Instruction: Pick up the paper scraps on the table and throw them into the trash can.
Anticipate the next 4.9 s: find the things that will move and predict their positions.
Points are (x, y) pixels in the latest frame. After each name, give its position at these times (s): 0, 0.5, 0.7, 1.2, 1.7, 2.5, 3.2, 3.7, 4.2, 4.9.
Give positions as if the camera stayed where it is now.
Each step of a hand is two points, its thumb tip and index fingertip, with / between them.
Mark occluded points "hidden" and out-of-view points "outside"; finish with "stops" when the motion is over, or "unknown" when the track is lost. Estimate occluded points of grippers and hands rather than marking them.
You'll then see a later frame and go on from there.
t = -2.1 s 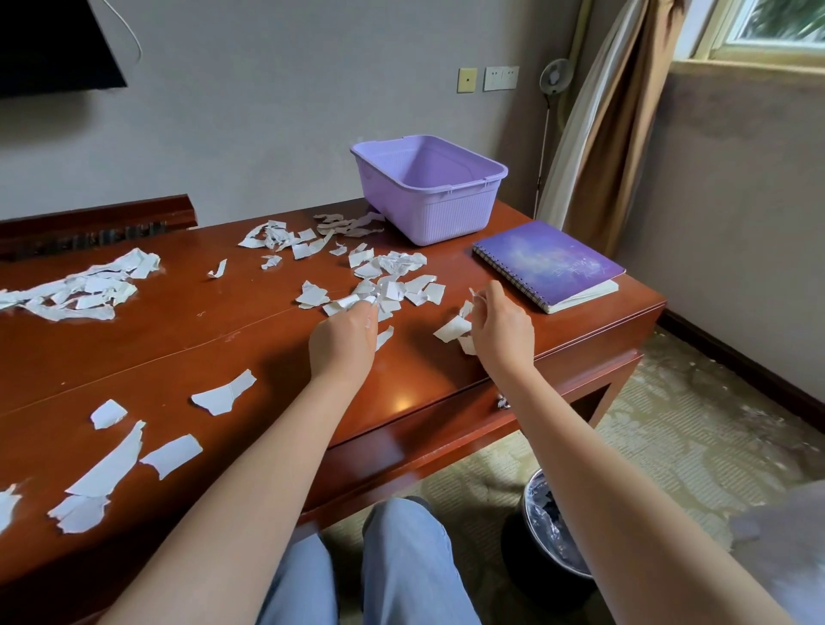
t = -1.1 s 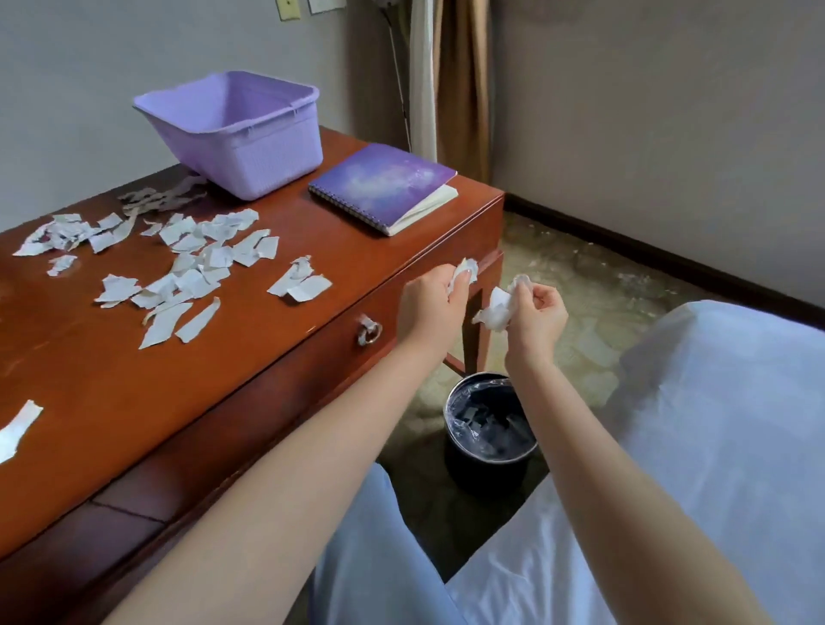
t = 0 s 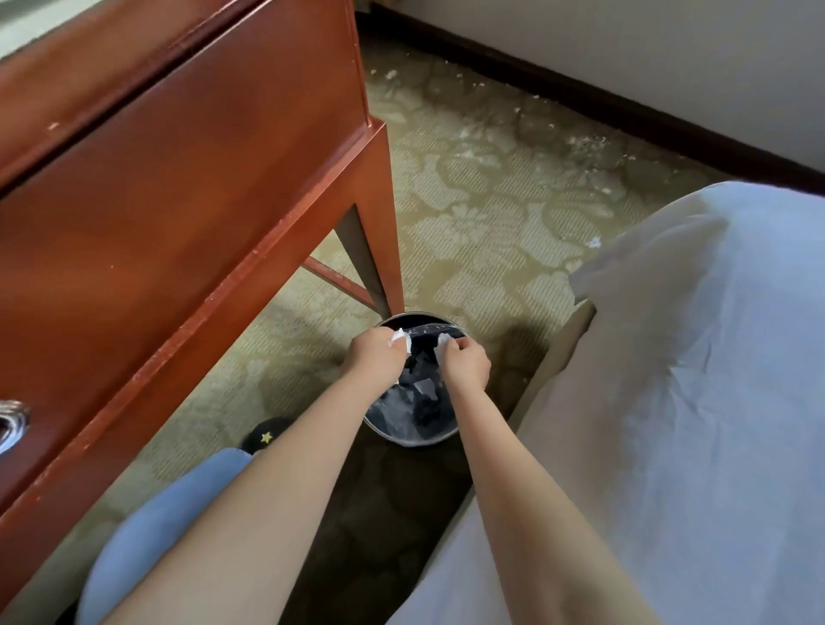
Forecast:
left hand: (395, 336)/(396, 360) (419, 360)/(414, 369) (418, 359)/(411, 364) (392, 345)/(389, 352) outside unknown
right hand: (457, 340)/(445, 348) (448, 334)/(437, 345) (441, 341)/(434, 349) (419, 328)/(410, 324) (263, 314)/(221, 298) outside outside outside outside outside

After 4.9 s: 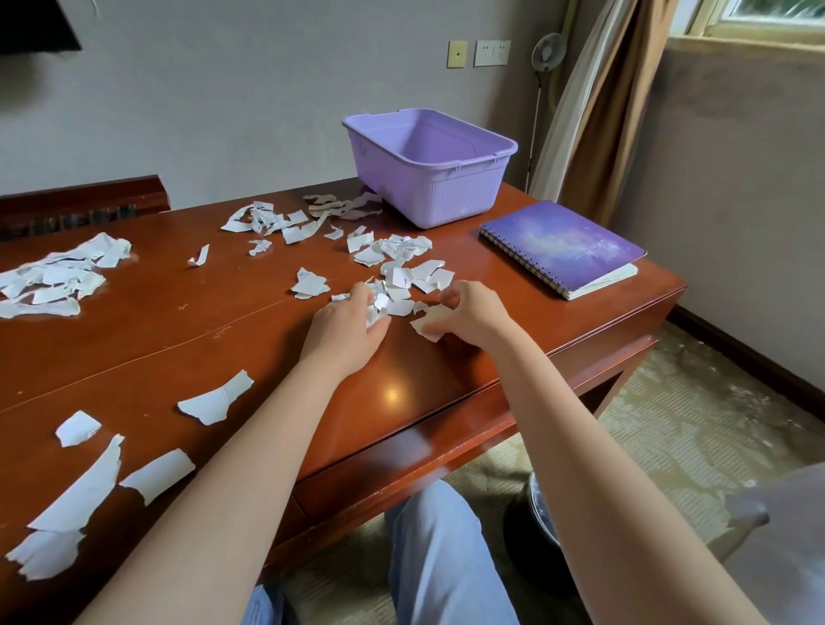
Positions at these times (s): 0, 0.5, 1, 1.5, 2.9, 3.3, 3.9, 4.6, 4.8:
large bunch of white paper scraps: (378, 302) (376, 303) (377, 304) (378, 308) (350, 307) (350, 308) (328, 295) (379, 257) (410, 256)
bunch of white paper scraps: (429, 321) (435, 322) (438, 327) (437, 334) (391, 310) (394, 310) (413, 287) (452, 258) (489, 262)
left hand: (385, 307)/(369, 292) (385, 305)/(364, 289) (383, 305)/(363, 299) (391, 311)/(359, 297) (359, 294)/(340, 289) (358, 295)/(334, 286) (333, 278)/(326, 277) (374, 209)/(382, 224) (407, 202)/(404, 219)
right hand: (428, 329)/(438, 307) (426, 334)/(442, 329) (430, 345)/(418, 316) (434, 348)/(429, 320) (392, 318)/(381, 290) (391, 319)/(393, 300) (409, 295)/(417, 298) (441, 263)/(449, 255) (475, 270)/(484, 266)

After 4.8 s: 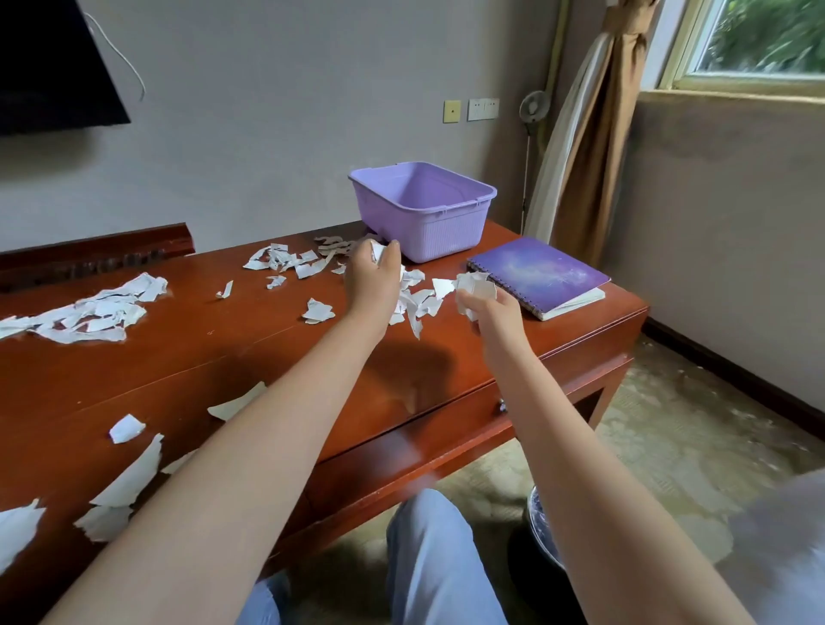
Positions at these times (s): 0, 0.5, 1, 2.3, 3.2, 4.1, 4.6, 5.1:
large bunch of white paper scraps: (396, 282) (553, 358) (618, 421) (589, 496) hidden hidden hidden hidden
bunch of white paper scraps: (469, 289) (619, 366) (655, 450) hidden hidden hidden hidden hidden
bunch of white paper scraps: (409, 302) (409, 302) (409, 302) (409, 302) (409, 302) (409, 302) (409, 302) (390, 299)
left hand: (394, 241)/(390, 254) (566, 317)/(569, 325) (625, 396)/(615, 405) (589, 486)/(587, 488) (601, 461)/(603, 468) (505, 330)/(515, 322) (343, 327)/(335, 315) (367, 338)/(355, 318)
right hand: (453, 294)/(460, 291) (602, 373)/(605, 364) (644, 454)/(647, 449) (612, 504)/(608, 501) (615, 475)/(609, 472) (548, 338)/(540, 333) (416, 307)/(423, 294) (373, 307)/(393, 283)

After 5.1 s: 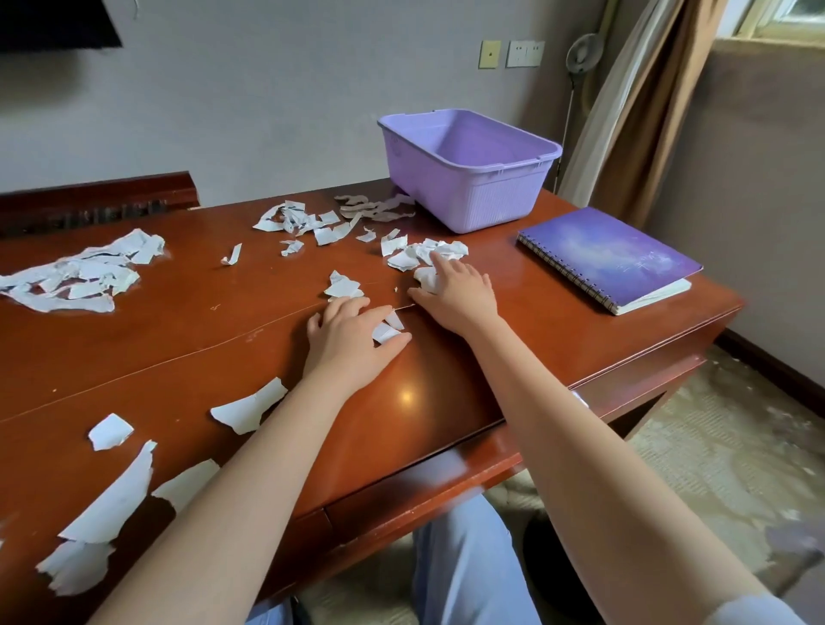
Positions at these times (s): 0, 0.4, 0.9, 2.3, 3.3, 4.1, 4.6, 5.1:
few small white paper scraps: (388, 329) (383, 329) (380, 323) (395, 305) hidden hidden hidden (620, 502)
bunch of white paper scraps: (428, 277) (427, 306) (422, 312) hidden hidden (674, 519) (627, 518) hidden
left hand: (405, 326)/(389, 299) (387, 317)/(382, 307) (385, 314)/(371, 310) (405, 294)/(384, 291) (512, 303)/(492, 343) (652, 446)/(642, 460) (625, 470)/(629, 487) (626, 473)/(623, 485)
right hand: (410, 287)/(433, 258) (428, 321)/(420, 302) (409, 314)/(417, 283) (454, 290)/(466, 310) (594, 280)/(608, 329) (694, 466)/(682, 482) (663, 505)/(642, 510) (642, 503)/(628, 509)

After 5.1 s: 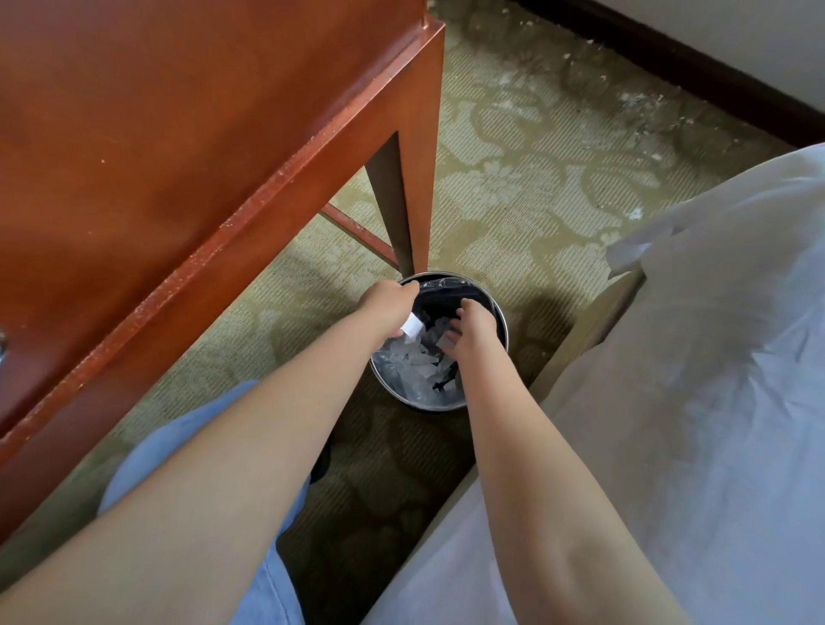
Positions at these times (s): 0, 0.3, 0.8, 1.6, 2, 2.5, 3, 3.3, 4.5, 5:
left hand: (414, 283)/(415, 300) (418, 280)/(417, 300) (391, 286)/(398, 289) unknown
right hand: (456, 302)/(447, 312) (454, 301)/(444, 304) (441, 291)/(433, 287) unknown

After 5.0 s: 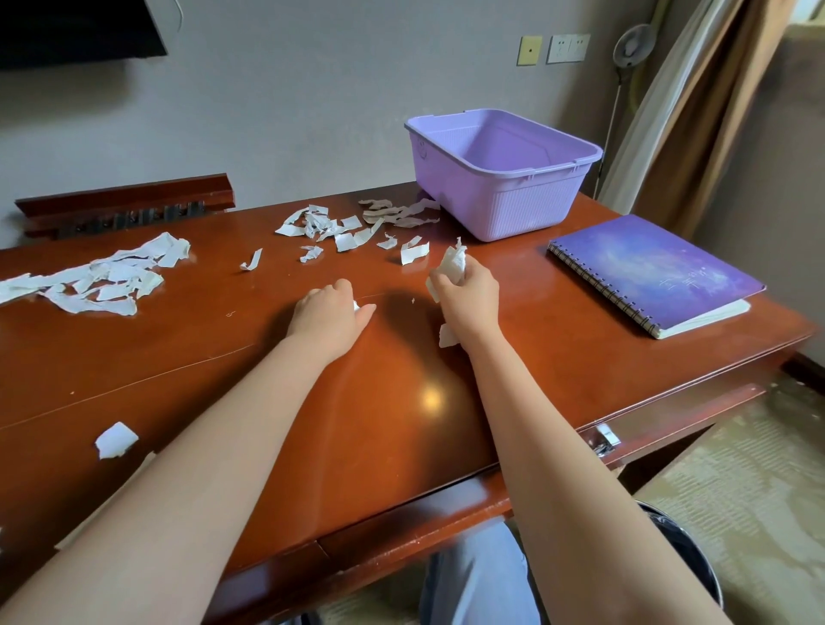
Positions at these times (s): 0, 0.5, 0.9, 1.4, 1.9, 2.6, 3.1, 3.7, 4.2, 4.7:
small clump of white paper scraps: (355, 307) (349, 295) (421, 304) (655, 418) (709, 485) (645, 530) hidden hidden hidden hidden
crumpled bunch of white paper scraps: (450, 268) (455, 267) (538, 275) (784, 423) (782, 522) (659, 564) hidden hidden hidden hidden
left hand: (371, 294)/(345, 290) (364, 285)/(346, 276) (438, 280)/(421, 285) (688, 401)/(661, 421) (742, 489)/(722, 490) (650, 509)/(650, 517) (655, 515)/(657, 524) (682, 507)/(678, 511) (762, 484)/(767, 476) (539, 380)/(561, 379)
right hand: (442, 271)/(439, 277) (440, 269)/(443, 278) (512, 271)/(520, 276) (748, 403)/(754, 407) (753, 509)/(765, 516) (674, 538)/(673, 560) (661, 537)/(654, 543) (694, 523)/(686, 522) (765, 493)/(754, 491) (613, 369)/(608, 368)

